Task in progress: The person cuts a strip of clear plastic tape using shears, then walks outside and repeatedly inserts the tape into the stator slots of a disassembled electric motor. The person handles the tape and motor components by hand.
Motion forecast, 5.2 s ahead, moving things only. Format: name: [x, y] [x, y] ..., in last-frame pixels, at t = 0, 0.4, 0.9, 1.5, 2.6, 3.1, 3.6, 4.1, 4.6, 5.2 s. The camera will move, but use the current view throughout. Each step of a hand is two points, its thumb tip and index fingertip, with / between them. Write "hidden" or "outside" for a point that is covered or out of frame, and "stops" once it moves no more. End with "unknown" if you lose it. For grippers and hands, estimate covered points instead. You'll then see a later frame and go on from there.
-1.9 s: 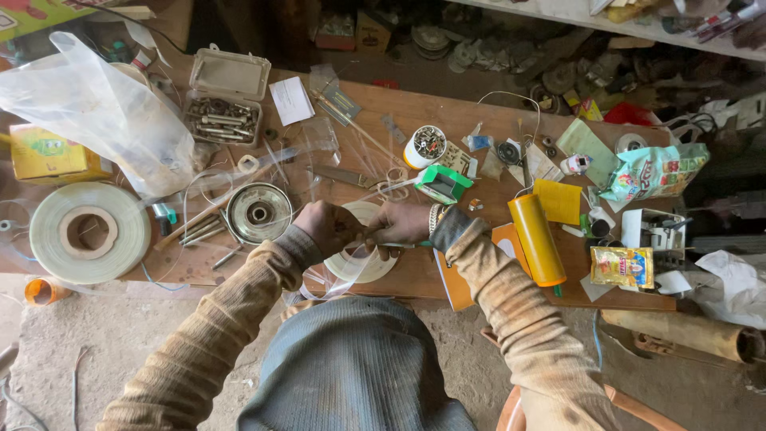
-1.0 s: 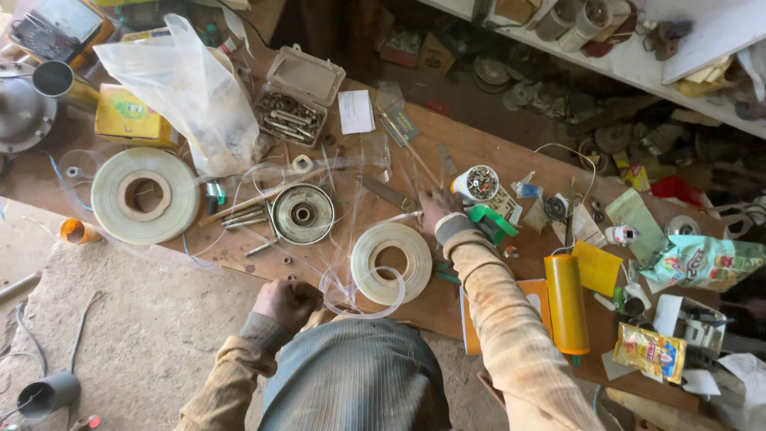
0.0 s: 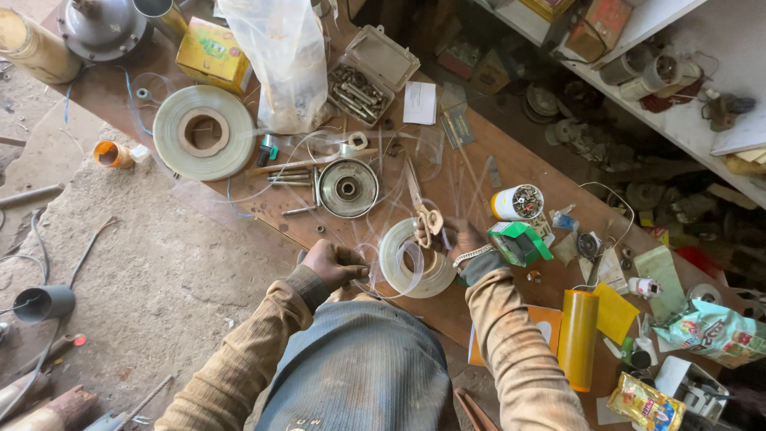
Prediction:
large metal shears: [420, 206] [426, 231] [655, 227] [428, 335] [417, 316] [415, 313] [423, 313] [469, 238] [463, 221] [463, 227]
clear plastic tape strip: [395, 287] [399, 295] [410, 303] [416, 249] [413, 267] [411, 269] [403, 270] [366, 283] [362, 254] [394, 238]
left hand: [363, 273]/[364, 270] [369, 269]/[372, 269] [386, 281]/[387, 280] [399, 251]/[399, 250] [408, 264]/[411, 263] [408, 267]/[410, 267] [405, 264]/[405, 264] [381, 245]/[382, 246] [359, 233]/[359, 232] [369, 225]/[369, 224]
right hand: [440, 217]/[422, 220] [431, 254]/[430, 260] [607, 262]/[616, 262] [418, 375]/[425, 372] [406, 350]/[411, 351] [404, 352]/[411, 355] [412, 339]/[421, 351] [452, 252]/[476, 258] [451, 251]/[476, 231] [440, 211]/[448, 209]

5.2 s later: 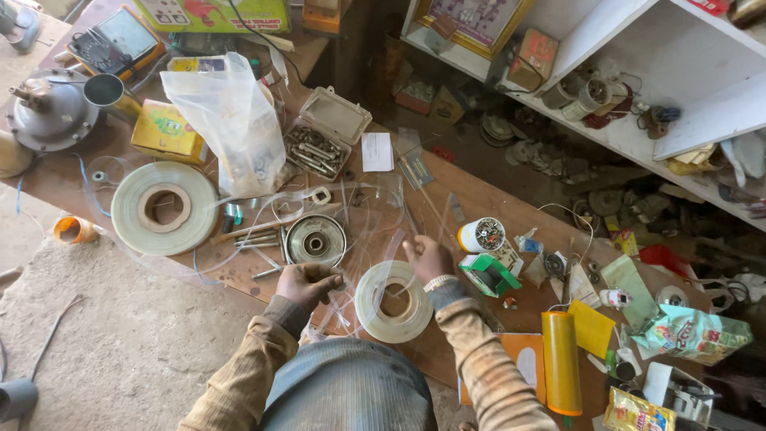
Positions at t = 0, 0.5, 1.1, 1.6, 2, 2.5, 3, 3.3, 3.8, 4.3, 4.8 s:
clear plastic tape strip: [365, 287] [352, 274] [377, 266] [380, 353] [371, 371] [369, 376] [367, 376] [367, 378] [377, 281] [332, 227] [283, 259]
left hand: [338, 279]/[339, 277] [347, 260]/[349, 255] [370, 266]/[376, 259] [381, 285]/[387, 277] [379, 286]/[376, 271] [372, 288]/[374, 268] [371, 294]/[375, 278] [370, 291]/[377, 283] [372, 251]/[375, 249] [283, 153]/[283, 147] [198, 211]/[196, 207]
right hand: [409, 250]/[417, 248] [370, 265]/[363, 262] [375, 279]/[363, 287] [389, 288]/[374, 301] [381, 295]/[366, 300] [378, 296]/[365, 306] [378, 297]/[365, 309] [376, 301]/[363, 312] [379, 293]/[363, 304] [381, 300]/[369, 313] [366, 305]/[364, 318]

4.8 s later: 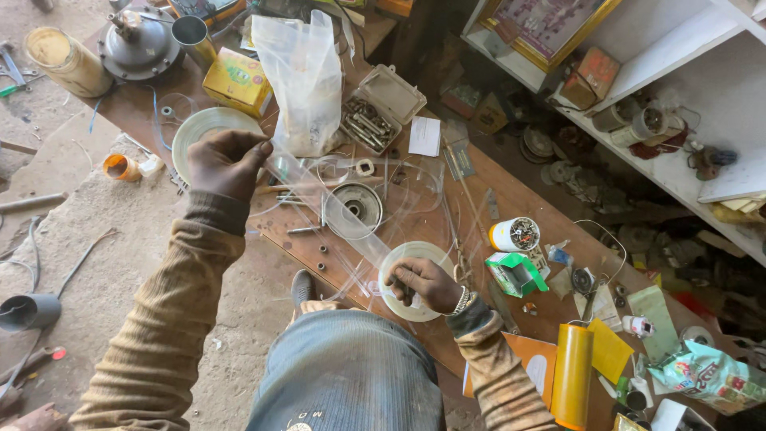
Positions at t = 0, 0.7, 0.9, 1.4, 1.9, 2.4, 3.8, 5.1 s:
large metal shears: [458, 249] [458, 249] [458, 249] [457, 244] [458, 255] [436, 325] [400, 313] [429, 298]
clear plastic tape strip: [332, 210] [370, 282] [373, 285] [373, 275] [369, 276] [370, 268] [388, 276] [379, 285]
left hand: [267, 146]/[265, 142] [365, 276]/[372, 251] [375, 271]/[373, 271] [361, 263]/[365, 266] [364, 262]/[364, 262] [363, 254]/[363, 254] [375, 268]/[377, 266] [372, 268]/[373, 267]
right hand: [398, 272]/[392, 285] [376, 282]/[378, 290] [381, 281]/[383, 287] [457, 266]/[462, 261] [459, 280]/[463, 284] [444, 361]/[438, 362] [400, 341]/[399, 351] [413, 325]/[417, 338]

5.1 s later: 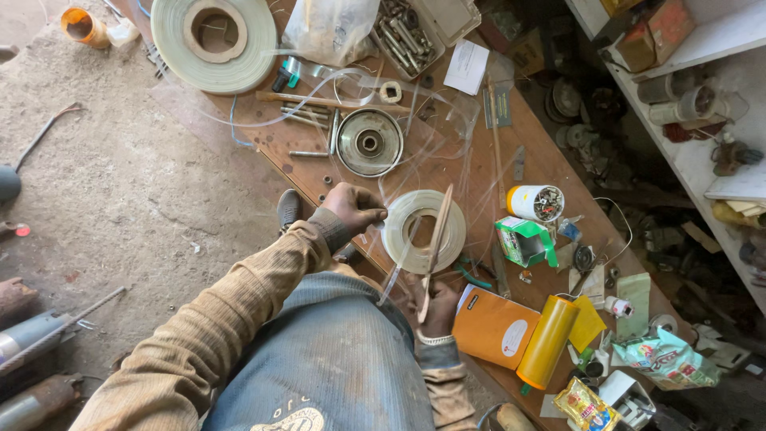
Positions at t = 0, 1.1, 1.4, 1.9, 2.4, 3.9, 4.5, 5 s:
large metal shears: [433, 254] [462, 244] [464, 246] stops
clear plastic tape strip: [385, 233] [324, 212] [301, 216] [351, 198] [411, 202] [374, 268] [369, 274] [389, 200]
left hand: [382, 214]/[382, 213] [299, 200]/[299, 196] [291, 207]/[293, 204] [339, 191]/[342, 185] [399, 204]/[399, 194] [391, 199]/[400, 187] [385, 207]/[395, 195] [386, 142]/[383, 139]
right hand: [411, 278]/[412, 290] [457, 273]/[456, 266] [319, 233]/[299, 226] [367, 213]/[367, 207] [418, 212]/[407, 191] [392, 215]/[376, 222] [387, 212]/[371, 218] [387, 210]/[372, 214]

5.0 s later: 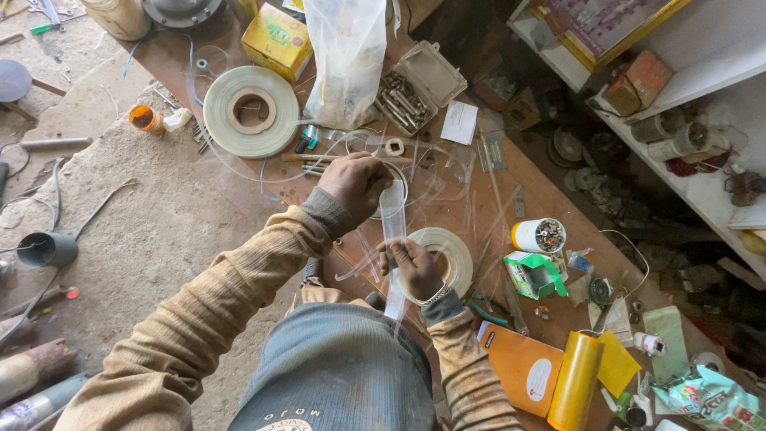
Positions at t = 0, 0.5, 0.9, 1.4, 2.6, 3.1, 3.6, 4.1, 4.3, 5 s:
large metal shears: [476, 278] [476, 278] [476, 278] [476, 278] [476, 278] [481, 273] [463, 294] [384, 381] [367, 397] [363, 348]
clear plastic tape strip: [394, 233] [354, 228] [330, 237] [316, 247] [371, 271] [374, 285] [362, 288] [367, 300] [363, 305] [363, 310]
left hand: [386, 182]/[384, 180] [317, 182]/[315, 179] [278, 198]/[276, 197] [251, 214]/[249, 213] [364, 272]/[363, 270] [355, 273]/[355, 275] [350, 277]/[346, 275] [353, 292]/[353, 292] [352, 299]/[351, 297] [355, 305]/[352, 303]
right hand: [395, 245]/[381, 250] [389, 270]/[381, 277] [380, 272]/[374, 281] [376, 277]/[376, 273] [373, 278]/[374, 268] [449, 301]/[461, 297] [438, 315]/[446, 320] [374, 416]/[375, 420] [362, 429]/outside [354, 378]/[353, 389]

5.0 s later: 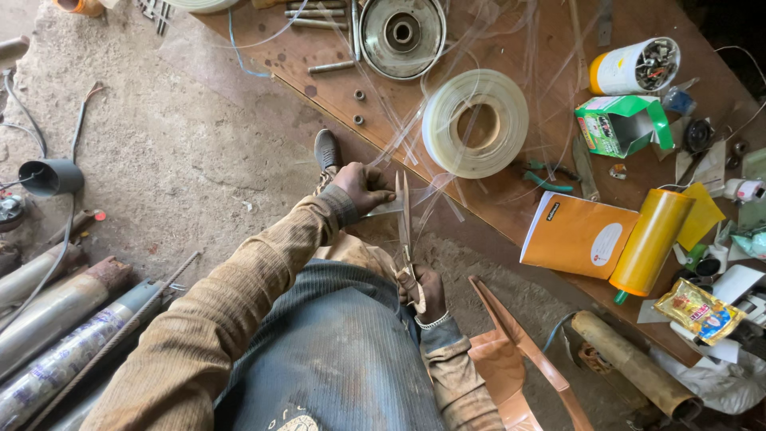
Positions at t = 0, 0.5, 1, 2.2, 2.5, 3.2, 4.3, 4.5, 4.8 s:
large metal shears: [407, 243] [407, 240] [407, 240] [528, 126] [533, 117] stops
clear plastic tape strip: [401, 201] [394, 202] [395, 201] [408, 118] [489, 91] [559, 107] [541, 182] [602, 53] [578, 32]
left hand: [391, 197]/[387, 195] [390, 195]/[385, 193] [390, 194]/[384, 194] [409, 96]/[408, 99] [470, 91]/[468, 87] [460, 2]/outside [593, 79]/[597, 75] outside outside
right hand: [401, 272]/[401, 282] [404, 269]/[403, 279] [402, 268]/[403, 279] [521, 176]/[538, 171] [497, 101]/[478, 88] [553, 121]/[526, 117] [550, 129]/[527, 129] [538, 144]/[511, 143] [516, 164]/[494, 164]

